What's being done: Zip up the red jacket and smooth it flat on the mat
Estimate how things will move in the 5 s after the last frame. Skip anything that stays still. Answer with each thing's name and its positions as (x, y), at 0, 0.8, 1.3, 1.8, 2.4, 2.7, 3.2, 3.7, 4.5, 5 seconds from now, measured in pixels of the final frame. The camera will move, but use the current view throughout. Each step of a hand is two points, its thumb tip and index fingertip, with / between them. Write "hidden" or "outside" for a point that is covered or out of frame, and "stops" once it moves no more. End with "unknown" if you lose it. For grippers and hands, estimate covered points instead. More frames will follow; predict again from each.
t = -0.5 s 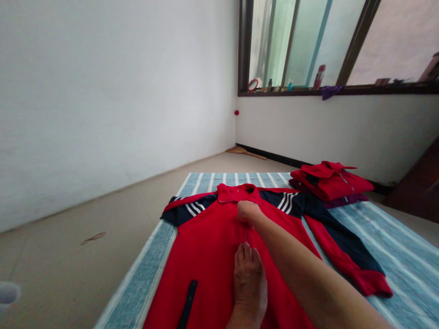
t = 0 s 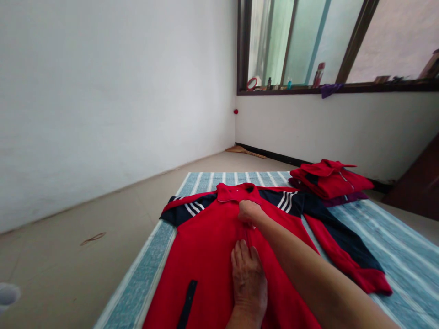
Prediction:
left hand: (247, 263)/(251, 248) (246, 263)/(251, 248) (245, 262)/(249, 246) (248, 256)/(251, 245) (248, 254)/(249, 243) (246, 255)/(249, 243) (269, 237)/(258, 224) (270, 237)/(250, 224) (274, 238)/(250, 225) unknown
right hand: (242, 216)/(243, 214) (241, 218)/(245, 219) (242, 214)/(244, 213) (241, 213)/(244, 212) (304, 280)/(297, 284) (311, 310)/(306, 304) (306, 307)/(306, 308) (304, 306)/(304, 307) (308, 309)/(306, 310) (309, 309)/(307, 310)

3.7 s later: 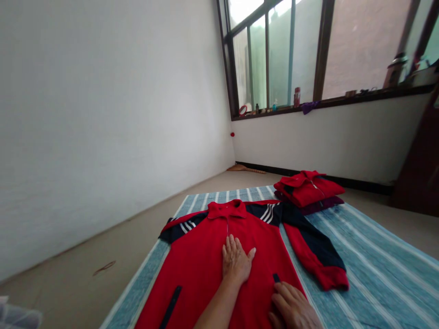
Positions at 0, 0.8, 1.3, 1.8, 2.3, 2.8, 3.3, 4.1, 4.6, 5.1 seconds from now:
right hand: (276, 309)/(273, 309) (278, 311)/(274, 311) (278, 311)/(274, 311) (278, 310)/(273, 310) (279, 309)/(273, 310) (279, 310)/(273, 309) (278, 310)/(273, 310) (278, 311)/(273, 309) (278, 308)/(274, 309) (295, 285)/(292, 291)

